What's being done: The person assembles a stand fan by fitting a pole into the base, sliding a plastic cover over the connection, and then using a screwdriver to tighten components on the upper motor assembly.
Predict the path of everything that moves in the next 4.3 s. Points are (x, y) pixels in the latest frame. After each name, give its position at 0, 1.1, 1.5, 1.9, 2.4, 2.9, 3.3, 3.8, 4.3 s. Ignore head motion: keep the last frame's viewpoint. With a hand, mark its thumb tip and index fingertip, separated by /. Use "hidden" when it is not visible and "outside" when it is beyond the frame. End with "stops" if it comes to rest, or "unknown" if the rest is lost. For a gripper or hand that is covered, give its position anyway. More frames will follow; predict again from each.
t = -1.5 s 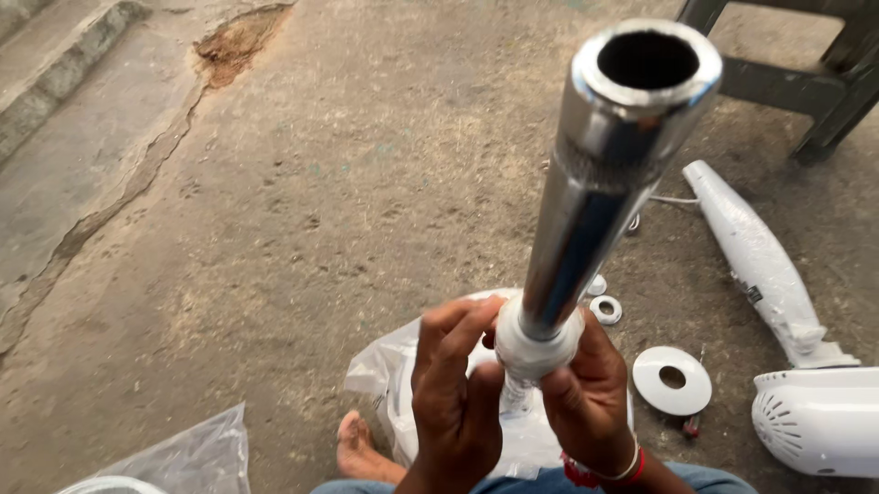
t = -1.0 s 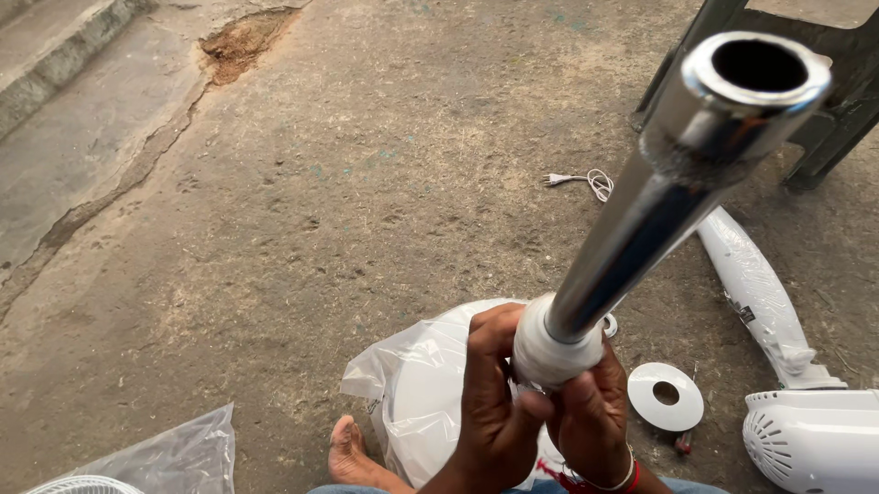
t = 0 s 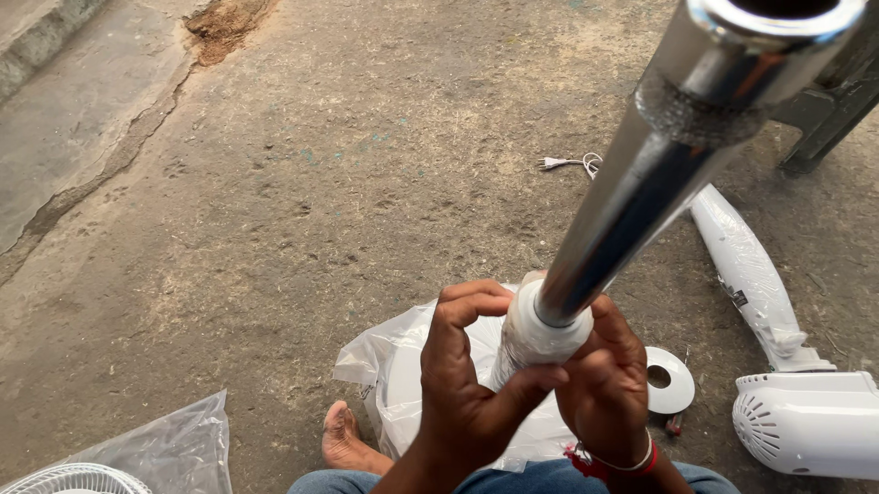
chrome inner extension tube: (659, 172) (655, 165) (647, 162) (641, 159) (645, 158) (649, 161) (654, 163) stops
left hand: (565, 373)/(508, 302) (540, 365)/(494, 304) (517, 362)/(471, 297) (508, 355)/(479, 309) (523, 351)/(492, 301) (514, 339)/(493, 312) (528, 349)/(498, 292) (510, 343)/(484, 306) (513, 342)/(497, 304)
right hand: (601, 356)/(592, 290) (582, 355)/(551, 289) (551, 360)/(538, 287) (563, 351)/(529, 286) (561, 349)/(532, 278) (562, 347)/(534, 286) (573, 367)/(546, 281) (541, 366)/(547, 288) (547, 361)/(549, 280)

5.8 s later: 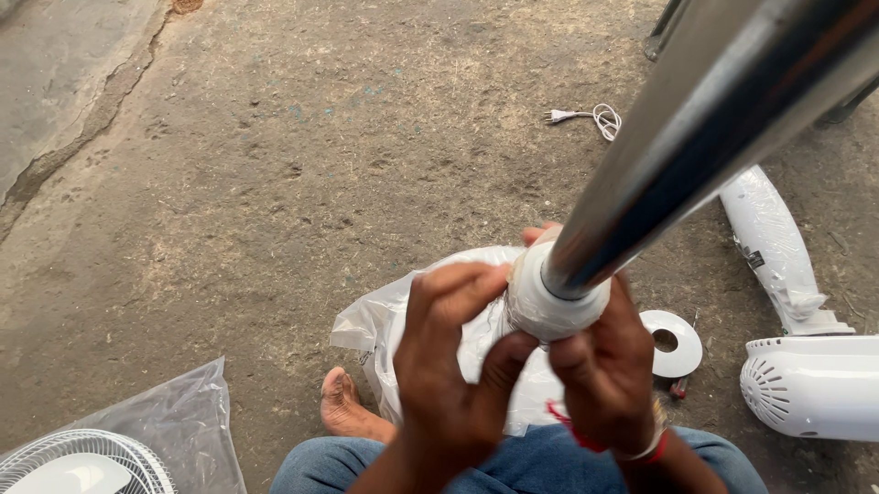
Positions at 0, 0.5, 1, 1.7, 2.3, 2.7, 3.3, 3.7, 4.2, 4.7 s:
chrome inner extension tube: (700, 130) (692, 134) (699, 129) (717, 140) (715, 143) (719, 163) (723, 149) (639, 120) (525, 137) (686, 230)
white plastic locking collar: (555, 295) (550, 296) (555, 294) (570, 291) (561, 295) (569, 296) (570, 297) (542, 298) (522, 305) (533, 278)
white plastic-wrapped stand pole: hidden hidden (503, 338) (515, 330) (526, 324) (516, 337) (520, 331) (517, 338) (525, 366) (548, 346)
left hand: (537, 335)/(497, 276) (540, 333)/(504, 269) (570, 334)/(504, 277) (544, 331)/(535, 251) (532, 323)/(516, 255) (570, 337)/(518, 275) (544, 342)/(502, 291) (534, 347)/(492, 289) (509, 401)/(487, 326) outside
right hand: (578, 341)/(539, 259) (563, 342)/(536, 270) (587, 328)/(525, 275) (563, 338)/(562, 268) (547, 348)/(571, 257) (589, 318)/(551, 257) (612, 296)/(567, 255) (582, 317)/(552, 276) (560, 328)/(519, 280) (513, 329)/(533, 261)

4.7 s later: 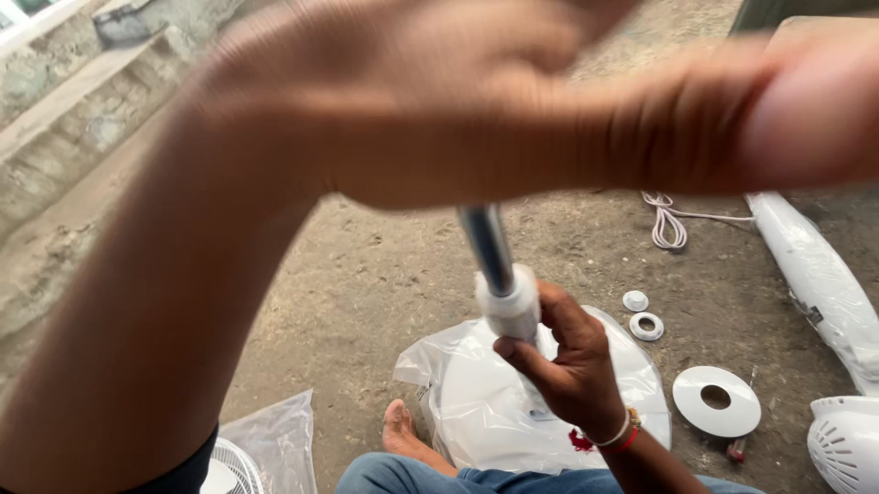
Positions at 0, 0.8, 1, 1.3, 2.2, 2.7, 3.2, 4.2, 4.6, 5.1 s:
chrome inner extension tube: (488, 244) hidden hidden hidden hidden (484, 283) (510, 299) (554, 280) (579, 257) (576, 249)
white plastic locking collar: (508, 302) (508, 323) (511, 321) (515, 318) (509, 308) (505, 301) (512, 323) (538, 306) (528, 291) (503, 287)
white plastic-wrapped stand pole: (526, 360) (539, 335) (542, 333) (545, 331) (542, 332) (540, 334) (503, 375) (511, 357) (562, 338) (554, 333)
left hand: (613, 261)/outside (593, 314)/(666, 133) (631, 327)/(663, 151) (665, 316)/(511, 285) (678, 346)/(533, 306) (548, 328)/(461, 245) (473, 338)/(476, 299) (508, 337)/(499, 298) (591, 340)/(559, 293) (582, 335)/(569, 317)
right hand: (496, 346)/(507, 288) (495, 344)/(499, 300) (497, 343)/(494, 314) (508, 339)/(509, 303) (508, 341)/(510, 302) (523, 337)/(510, 281) (527, 352)/(520, 301) (514, 359)/(551, 285) (564, 353)/(493, 335) (503, 338)/(473, 280)

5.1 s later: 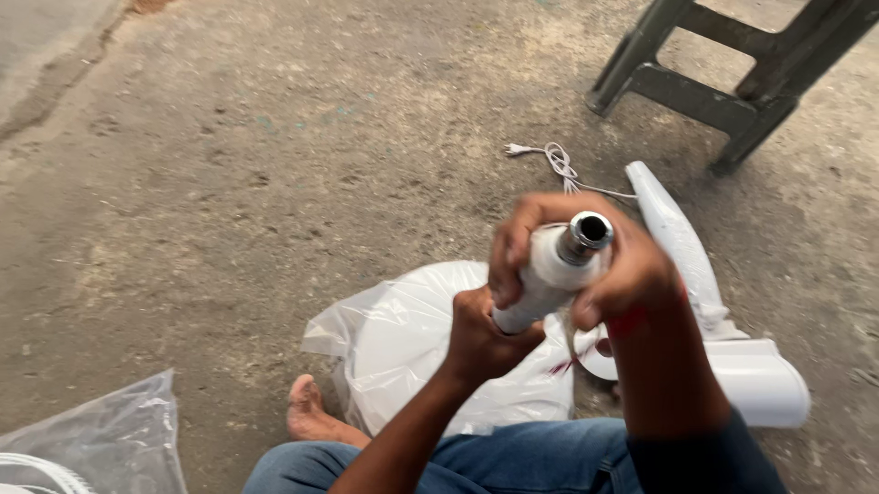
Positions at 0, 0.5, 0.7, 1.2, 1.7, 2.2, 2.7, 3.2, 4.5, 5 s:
chrome inner extension tube: (585, 237) (581, 232) (579, 232) (573, 231) (573, 233) (581, 235) (583, 229) (557, 205) (516, 205) hidden
white plastic locking collar: (559, 263) (554, 257) (557, 260) (551, 257) (557, 259) (555, 263) (558, 257) (535, 242) (510, 226) hidden
white plastic-wrapped stand pole: (515, 316) (511, 310) (513, 309) (509, 311) (508, 315) (513, 311) (515, 308) (504, 306) (496, 283) (499, 263)
small red-handled screwdriver: (629, 397) (629, 397) (629, 397) (629, 397) (629, 397) (629, 397) (629, 397) (629, 397) hidden (515, 332)
left hand: (545, 319)/(530, 302) (537, 315)/(523, 300) (539, 316)/(522, 308) (540, 316)/(522, 302) (540, 318)/(522, 307) (540, 319)/(525, 303) (545, 317)/(529, 294) (538, 311)/(525, 287) (529, 305)/(512, 297) (443, 277)/(492, 282)
right hand: (564, 318)/(510, 252) (495, 284)/(514, 256) (536, 312)/(503, 251) (512, 295)/(517, 267) (536, 319)/(530, 283) (510, 297)/(511, 254) (501, 277)/(525, 272) (576, 274)/(578, 245) (655, 326)/(712, 310) (521, 328)/(525, 318)

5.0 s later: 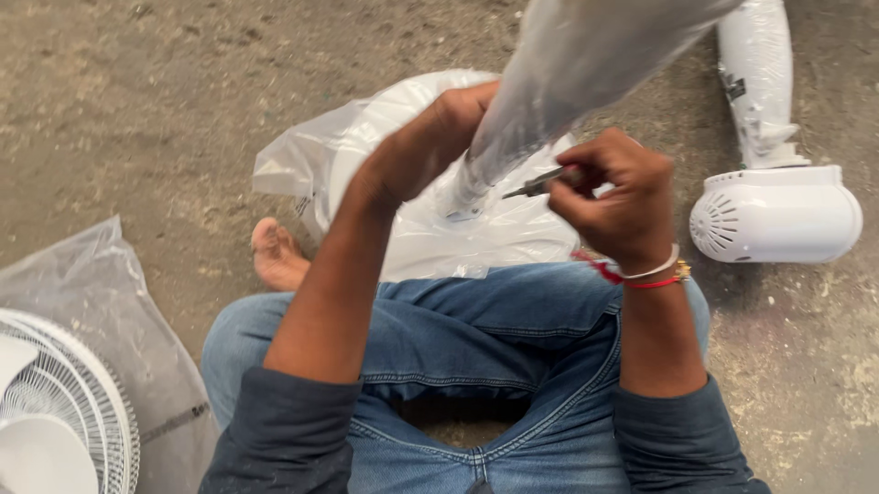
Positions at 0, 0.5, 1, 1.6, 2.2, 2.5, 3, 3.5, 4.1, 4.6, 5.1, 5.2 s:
white plastic-wrapped stand pole: (556, 82) (530, 89) (530, 89) (530, 89) (530, 89) (530, 89) (524, 85) stops
small red-handled screwdriver: (547, 181) (495, 197) (489, 199) (479, 204) (481, 204) (482, 206) (495, 199) (488, 203) (482, 207) (479, 208) stops
left hand: (463, 102)/(534, 113) (416, 214)/(402, 192) (417, 210)/(404, 192) (418, 213)/(404, 197) (399, 209)/(402, 205) (423, 220)/(421, 215) (470, 223)/(469, 207) (427, 200)/(412, 193) (419, 198)/(410, 196) (414, 198)/(414, 192) (414, 189)/(418, 183) (416, 189)/(418, 183)
right hand: (557, 178)/(565, 165) (498, 198)/(502, 184) (493, 201)/(496, 184) (485, 196)/(498, 187) (487, 205)/(499, 192) (489, 214)/(498, 191) (482, 200)/(507, 180) (497, 186)/(512, 180) (495, 212)/(508, 200) (485, 206)/(496, 181) (494, 184)/(504, 161) (494, 185)/(504, 162)

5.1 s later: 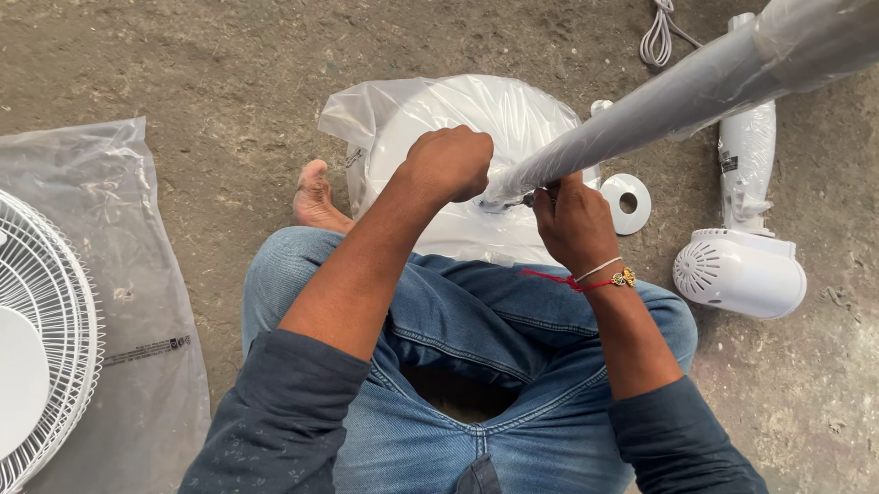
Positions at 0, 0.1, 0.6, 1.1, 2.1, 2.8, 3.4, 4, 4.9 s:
left hand: (466, 175)/(468, 172) (467, 175)/(468, 171) (466, 176)/(466, 173) (465, 178)/(466, 174) (460, 179)/(463, 177) (457, 184)/(461, 181) (459, 184)/(462, 180) (461, 190)/(460, 184) (463, 194)/(457, 188)
right hand: (540, 192)/(554, 175) (540, 192)/(554, 175) (541, 194)/(553, 179) (540, 194)/(550, 181) (533, 203)/(539, 178) (535, 211)/(544, 192) (528, 189)/(562, 179) (536, 188)/(550, 178) (532, 203)/(549, 199)

